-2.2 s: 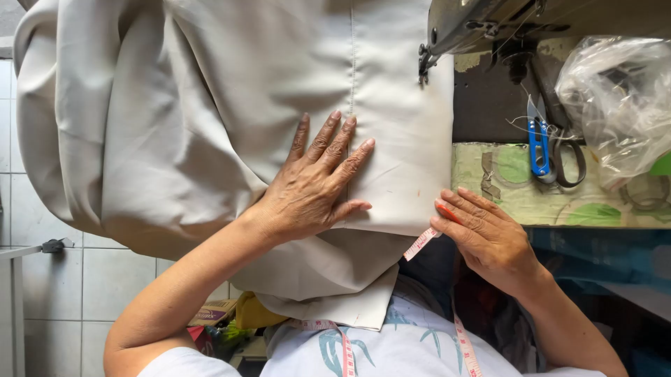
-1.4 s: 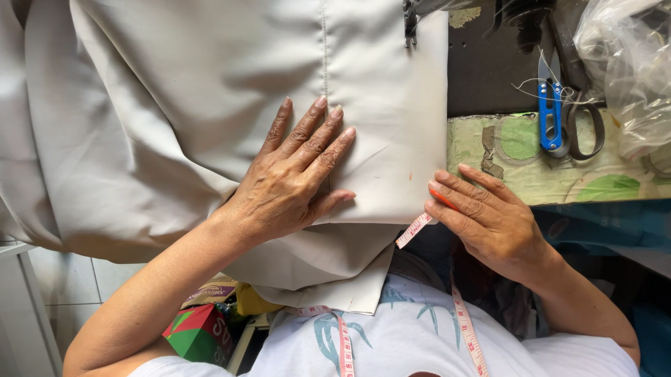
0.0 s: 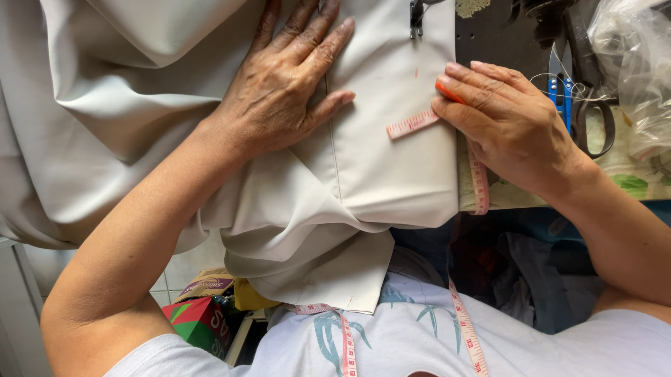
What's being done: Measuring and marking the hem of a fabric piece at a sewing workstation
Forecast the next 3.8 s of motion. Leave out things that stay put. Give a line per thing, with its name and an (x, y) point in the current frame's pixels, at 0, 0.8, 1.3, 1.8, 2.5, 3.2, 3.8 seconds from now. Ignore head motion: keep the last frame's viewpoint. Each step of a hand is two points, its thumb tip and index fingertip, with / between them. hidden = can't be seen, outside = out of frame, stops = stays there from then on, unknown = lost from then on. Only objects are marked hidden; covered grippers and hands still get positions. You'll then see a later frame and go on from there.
light grey fabric: (225, 110) (239, 136) (213, 113) (219, 156) (217, 161) (223, 147) (219, 151)
pink measuring tape: (412, 124) (409, 77) (408, 193) (395, 242) (405, 250) (414, 264) (439, 241)
orange tailor's chalk: (449, 92) (446, 47) (436, 164) (428, 218) (439, 227) (447, 240) (481, 212)
left hand: (352, 92)/(349, 25) (348, 41)/outside (330, 192)/(288, 108) (240, 154)/(209, 73) (411, 188)/(399, 116) (430, 176)/(426, 81) (424, 229)/(467, 171)
right hand: (451, 106)/(437, 104) (448, 63)/(438, 61) (453, 185)/(430, 185) (431, 230)/(416, 230) (438, 238)/(422, 236) (446, 253)/(427, 250) (484, 225)/(464, 224)

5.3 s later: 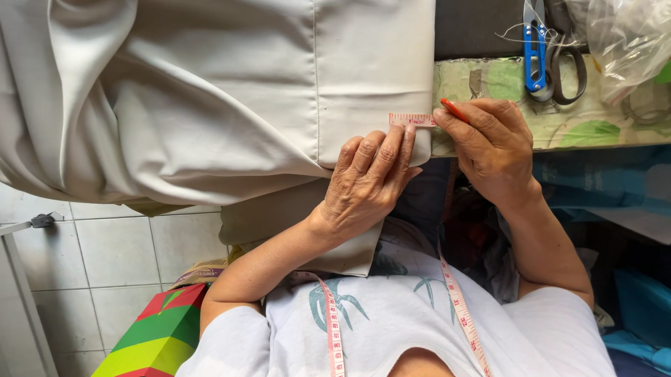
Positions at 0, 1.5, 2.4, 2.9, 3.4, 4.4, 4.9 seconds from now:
light grey fabric: (220, 99) (203, 97) (192, 89) (182, 77) (187, 82) (187, 88) (177, 77)
pink measuring tape: (412, 120) (427, 122) (420, 125) (408, 125) (407, 125) (398, 125) (420, 125)
orange tailor's chalk: (454, 110) (509, 79) (439, 93) (416, 111) (429, 103) (414, 105) (466, 108)
left hand: (419, 164)/(414, 131) (434, 170)/(422, 128) (434, 169)/(423, 133) (427, 166)/(421, 133) (424, 165)/(422, 132) (415, 166)/(422, 135) (417, 164)/(425, 131)
right hand: (452, 117)/(437, 116) (486, 97)/(486, 92) (428, 94)/(429, 79) (409, 110)/(404, 103) (414, 102)/(417, 86) (399, 109)/(395, 99) (449, 127)/(442, 118)

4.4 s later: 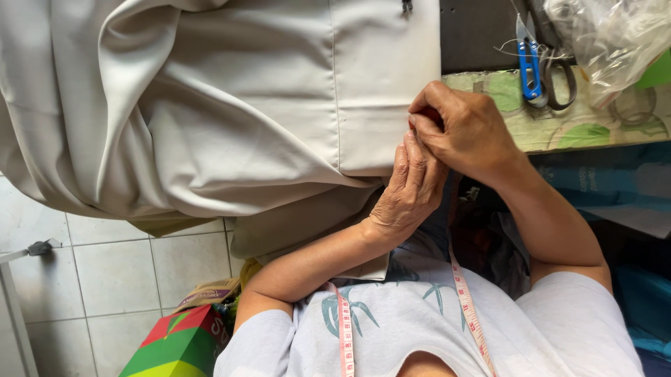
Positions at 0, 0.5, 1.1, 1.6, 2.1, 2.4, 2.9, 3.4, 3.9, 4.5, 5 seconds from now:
light grey fabric: (220, 105) (214, 95) (212, 95) (212, 90) (227, 102) (229, 97) (241, 85) (246, 77) (242, 72) (233, 66) (254, 95)
pink measuring tape: (413, 132) (435, 130) (450, 128) (430, 170) (428, 180) (429, 180) (429, 176) (431, 156) (430, 122) (424, 91) (421, 62)
orange tailor's chalk: (428, 113) (476, 113) (478, 113) (448, 134) (451, 149) (450, 149) (449, 146) (449, 125) (448, 89) (445, 57) (442, 31)
left hand: (431, 169)/(437, 140) (434, 166)/(440, 136) (449, 166)/(444, 130) (430, 167)/(435, 133) (374, 154)/(375, 131) (347, 133)/(352, 89) (353, 134)/(357, 90) (354, 122)/(359, 72) (353, 94)/(356, 43) (345, 62)/(351, 8) (338, 38)/outside
right hand: (413, 118)/(410, 109) (461, 132)/(456, 123) (476, 126)/(460, 120) (444, 140)/(431, 144) (449, 154)/(437, 158) (450, 151)/(437, 157) (440, 156)/(440, 151) (444, 134)/(440, 131) (450, 106)/(439, 99) (447, 64)/(437, 67) (443, 42)/(437, 43)

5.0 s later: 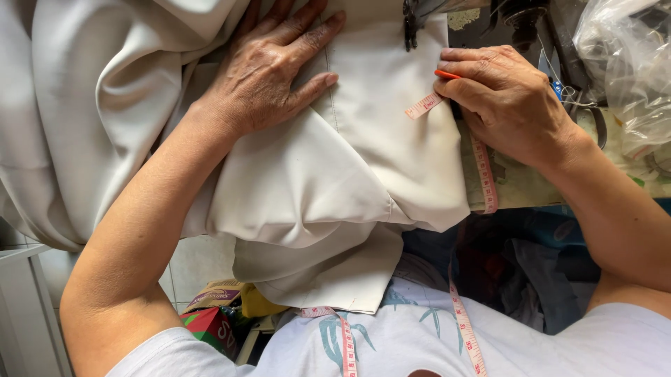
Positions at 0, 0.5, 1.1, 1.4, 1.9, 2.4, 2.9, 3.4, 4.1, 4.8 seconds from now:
light grey fabric: (241, 141) (236, 143) (220, 160) (208, 150) (204, 144) (205, 136) (204, 152) (203, 159) (214, 165) (221, 161)
pink measuring tape: (424, 106) (425, 94) (440, 113) (394, 186) (369, 178) (399, 214) (405, 216) (408, 226) (516, 192) (509, 189)
orange tailor's chalk: (448, 74) (452, 69) (464, 64) (418, 150) (395, 149) (424, 183) (429, 182) (431, 189) (533, 151) (527, 152)
left hand: (333, 78)/(339, 18) (322, 58)/(321, 28) (184, 185)/(122, 144) (203, 146)/(174, 138) (148, 60)/(160, 49) (144, 84)/(142, 91) (382, 203)/(371, 142) (413, 157)/(423, 99) (429, 185)/(453, 121) (432, 238)/(473, 194)
right hand: (450, 84)/(441, 87) (442, 91)/(445, 83) (474, 78)/(461, 88) (420, 164)/(409, 163) (393, 165)/(387, 157) (426, 194)/(411, 190) (424, 195)/(412, 193) (432, 197)/(418, 200) (517, 166)/(519, 163) (517, 167)/(515, 171)

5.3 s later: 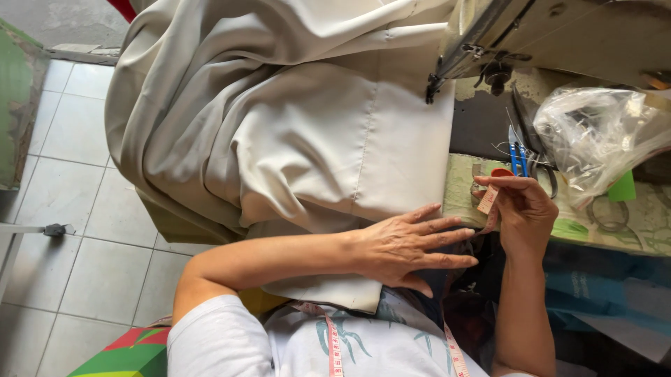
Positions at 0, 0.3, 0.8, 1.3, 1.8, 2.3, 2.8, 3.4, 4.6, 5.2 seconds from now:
light grey fabric: (283, 147) (278, 143) (278, 143) (280, 145) (275, 150) (279, 147) (279, 146) (285, 128) (306, 136) (310, 138)
pink measuring tape: (488, 199) (486, 201) (486, 201) (485, 202) (484, 201) (481, 202) (480, 199) (429, 155) (430, 171) (442, 177)
orange tailor's chalk: (501, 173) (502, 174) (502, 175) (501, 175) (500, 174) (498, 174) (497, 174) (463, 142) (466, 175) (483, 179)
left hand: (431, 296)/(472, 262) (432, 218)/(436, 155) (421, 207)/(416, 151) (421, 208)/(416, 149) (421, 209)/(415, 149) (421, 207)/(414, 149) (420, 207)/(414, 149) (424, 273)/(435, 218) (421, 191)/(418, 169) (442, 211)/(429, 176)
right hand: (497, 184)/(493, 185) (494, 186)/(492, 187) (493, 188)/(493, 187) (494, 188)/(492, 186) (494, 188)/(491, 187) (490, 187)/(491, 186) (491, 190)/(488, 185) (454, 154)/(449, 149) (465, 179)/(456, 176) (481, 184)/(471, 180)

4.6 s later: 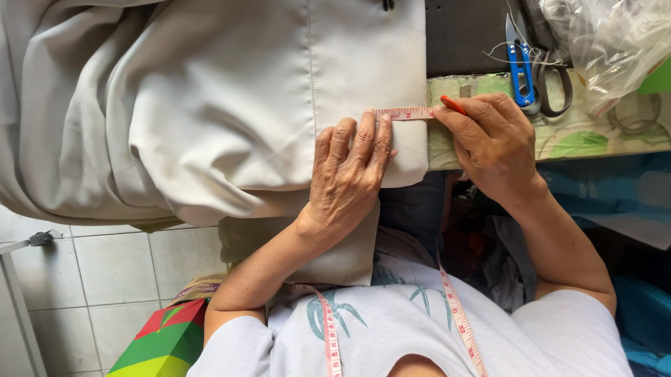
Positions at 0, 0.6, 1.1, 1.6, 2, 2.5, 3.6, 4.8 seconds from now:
light grey fabric: (220, 110) (230, 109) (232, 112) (230, 115) (224, 123) (222, 131) (218, 106) (212, 85)
pink measuring tape: (404, 114) (421, 116) (428, 115) (430, 117) (409, 119) (449, 329) (402, 178) (395, 123)
orange tailor's chalk: (453, 106) (475, 106) (483, 104) (491, 96) (433, 105) (408, 103) (424, 139) (421, 85)
left hand: (395, 147)/(387, 117) (427, 164)/(404, 121) (440, 173)/(419, 123) (442, 172)/(420, 124) (449, 179)/(423, 124) (446, 171)/(417, 127) (361, 151)/(362, 83) (350, 103)/(355, 42)
right hand: (452, 113)/(439, 111) (474, 112)/(460, 111) (481, 108)/(467, 108) (469, 113)/(471, 106) (430, 108)/(439, 88) (407, 104)/(402, 97) (418, 153)/(409, 145) (418, 104)/(405, 95)

